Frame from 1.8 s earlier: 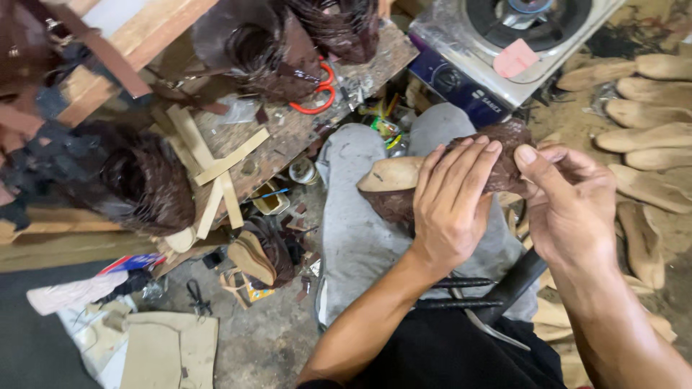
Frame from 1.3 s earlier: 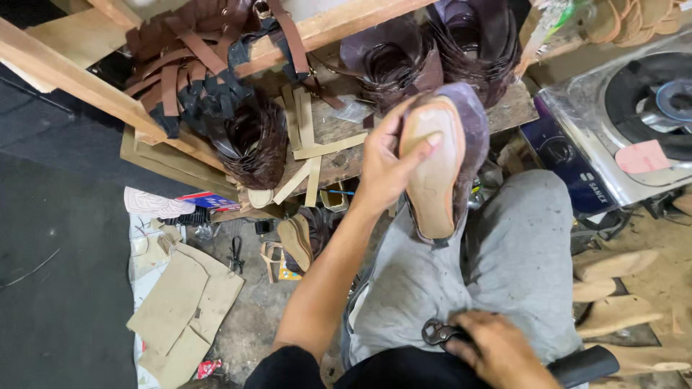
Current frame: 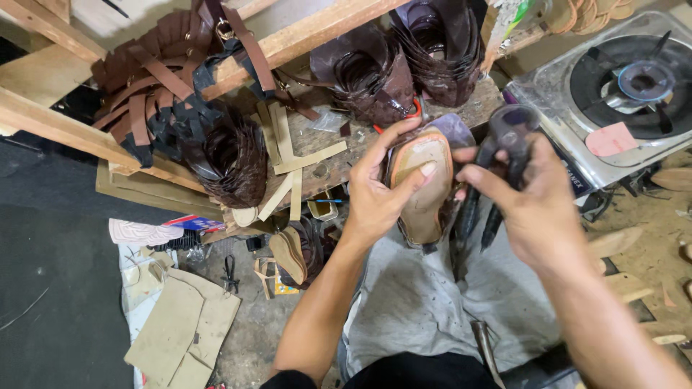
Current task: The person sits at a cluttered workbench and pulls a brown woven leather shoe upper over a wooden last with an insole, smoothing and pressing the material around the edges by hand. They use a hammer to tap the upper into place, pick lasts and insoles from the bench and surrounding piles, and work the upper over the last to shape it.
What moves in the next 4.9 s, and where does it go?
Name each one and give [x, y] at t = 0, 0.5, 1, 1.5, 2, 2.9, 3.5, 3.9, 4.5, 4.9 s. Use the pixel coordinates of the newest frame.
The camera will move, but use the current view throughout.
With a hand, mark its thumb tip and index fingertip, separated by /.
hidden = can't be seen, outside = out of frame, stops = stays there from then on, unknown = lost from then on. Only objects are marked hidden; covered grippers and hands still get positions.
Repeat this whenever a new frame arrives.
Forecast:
wooden last with brown woven leather upper: [425, 184] [451, 191] [443, 184] [432, 187] [460, 220] [470, 259] [466, 262] [463, 265] [514, 224] [427, 215]
black-handled metal lasting pliers: [497, 168] [511, 227] [469, 212] [453, 217] [556, 242] [620, 277] [541, 230] [488, 362] [468, 350] [468, 350]
left hand: [430, 169]/[414, 120] [456, 193]/[461, 152] [443, 190]/[444, 147] [430, 183]/[441, 150] [458, 181]/[453, 124] [480, 234]/[485, 194] [476, 233]/[479, 191] [467, 253]/[462, 219] [463, 236]/[449, 184] [431, 229]/[414, 195]
right hand: [469, 175]/[487, 153] [517, 253]/[497, 226] [459, 219]/[474, 200] [455, 242]/[474, 231] [531, 256]/[542, 255] [540, 247]/[531, 250] [511, 238]/[522, 238] [513, 340]/[510, 339] [542, 298]/[551, 262] [449, 298]/[490, 250]

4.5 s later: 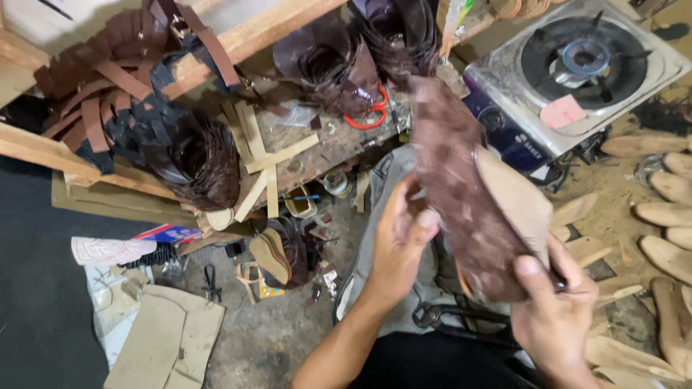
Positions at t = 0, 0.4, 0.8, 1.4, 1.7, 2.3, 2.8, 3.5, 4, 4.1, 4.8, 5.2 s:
wooden last with brown woven leather upper: [481, 194] [400, 195] [407, 193] [395, 192] [397, 193] [405, 200] [418, 218] [486, 231] [471, 239] [468, 239] [461, 240] [455, 264]
left hand: [435, 209]/[418, 163] [405, 209]/[386, 178] [390, 190]/[394, 176] [372, 191]/[379, 176] [376, 193]/[385, 180] [387, 200]/[399, 189] [395, 209]/[411, 202] [411, 265]/[413, 255] [488, 267]/[451, 198] [489, 266]/[452, 198] [482, 270]/[469, 221] [472, 293]/[466, 252]
right hand: [512, 261]/[518, 228] [428, 272]/[462, 220] [424, 265]/[452, 201] [430, 261]/[447, 238] [434, 271]/[443, 238] [435, 290]/[444, 244] [440, 308]/[441, 262] [482, 279]/[495, 192] [481, 273]/[476, 225] [494, 286]/[480, 232] [482, 254]/[485, 240] [472, 309]/[489, 275]

